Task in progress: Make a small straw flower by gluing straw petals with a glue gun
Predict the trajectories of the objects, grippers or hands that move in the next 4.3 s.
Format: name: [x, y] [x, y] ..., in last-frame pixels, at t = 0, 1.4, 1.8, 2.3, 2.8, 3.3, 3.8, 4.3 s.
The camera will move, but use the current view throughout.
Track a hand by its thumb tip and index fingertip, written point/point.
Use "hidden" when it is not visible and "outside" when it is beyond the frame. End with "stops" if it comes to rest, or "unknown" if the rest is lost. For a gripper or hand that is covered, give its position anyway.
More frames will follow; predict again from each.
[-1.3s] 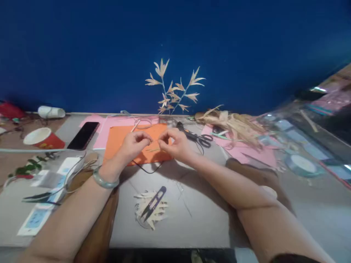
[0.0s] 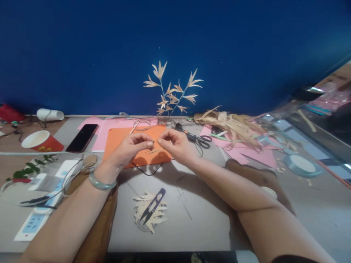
right hand: [158, 139]/[161, 142] [156, 142]/[157, 142] [158, 142]/[158, 145] [157, 143]/[157, 146] [159, 142]/[160, 146] [156, 145]/[156, 144] [155, 142]/[155, 145] [153, 143]/[153, 147]

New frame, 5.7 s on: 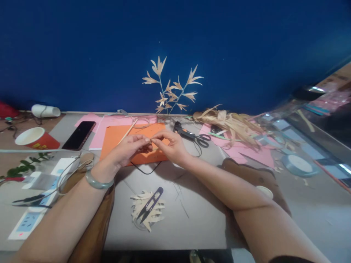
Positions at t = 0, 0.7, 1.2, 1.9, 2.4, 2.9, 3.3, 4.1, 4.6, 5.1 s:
small straw flower piece: [151, 140] [152, 140] [151, 140] [151, 139] [150, 139] [151, 140] [158, 143] [158, 145] [156, 142] [156, 135]
thin straw petal: hidden hidden hidden hidden hidden hidden [130, 142] [128, 142] [149, 146] [147, 137]
left hand: [152, 140]/[150, 145] [153, 142]/[150, 143] [153, 139]/[150, 140] [152, 141]/[152, 136] [150, 134]/[150, 142] [152, 141]/[150, 146] [129, 139]/[129, 142] [126, 142]/[127, 142] [149, 145]/[152, 146] [148, 138]/[146, 140]
right hand: [152, 139]/[152, 143] [154, 138]/[155, 141] [152, 141]/[153, 144] [151, 139]/[151, 140] [151, 140]/[153, 142] [152, 140]/[152, 141] [160, 144]/[158, 144] [160, 145]/[159, 146] [159, 141]/[158, 144] [157, 134]/[158, 137]

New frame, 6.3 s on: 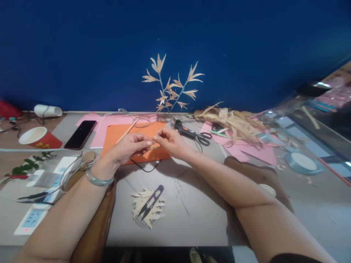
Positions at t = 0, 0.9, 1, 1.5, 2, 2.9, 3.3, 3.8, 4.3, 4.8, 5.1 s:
left hand: [154, 143]/[153, 145] [156, 151]/[151, 153] [156, 148]/[150, 150] [153, 144]/[154, 147] [154, 147]/[151, 144] [151, 139]/[147, 140] [151, 141]/[147, 146] [153, 140]/[151, 144] stops

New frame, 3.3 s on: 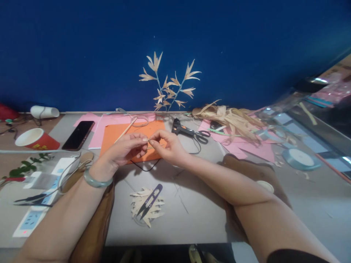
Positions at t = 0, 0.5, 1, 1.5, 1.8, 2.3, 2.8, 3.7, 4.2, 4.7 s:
right hand: [151, 140]/[152, 144] [153, 141]/[151, 142] [151, 139]/[152, 142] [152, 138]/[155, 141] [152, 139]/[153, 143] [152, 140]/[153, 144] [154, 140]/[156, 143] [157, 137]/[158, 141] [150, 144]/[148, 135] [151, 141]/[151, 144]

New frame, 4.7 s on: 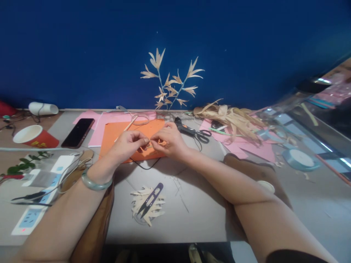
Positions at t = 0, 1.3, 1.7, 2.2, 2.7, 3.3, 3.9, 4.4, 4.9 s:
small straw flower piece: [150, 142] [148, 139] [147, 139] [145, 139] [148, 143] [144, 137] [149, 142] stops
left hand: [151, 140]/[148, 144] [149, 139]/[146, 143] [148, 139]/[145, 142] [146, 138]/[143, 142] [148, 141]/[145, 145] [146, 135]/[143, 139] [151, 140]/[147, 146] stops

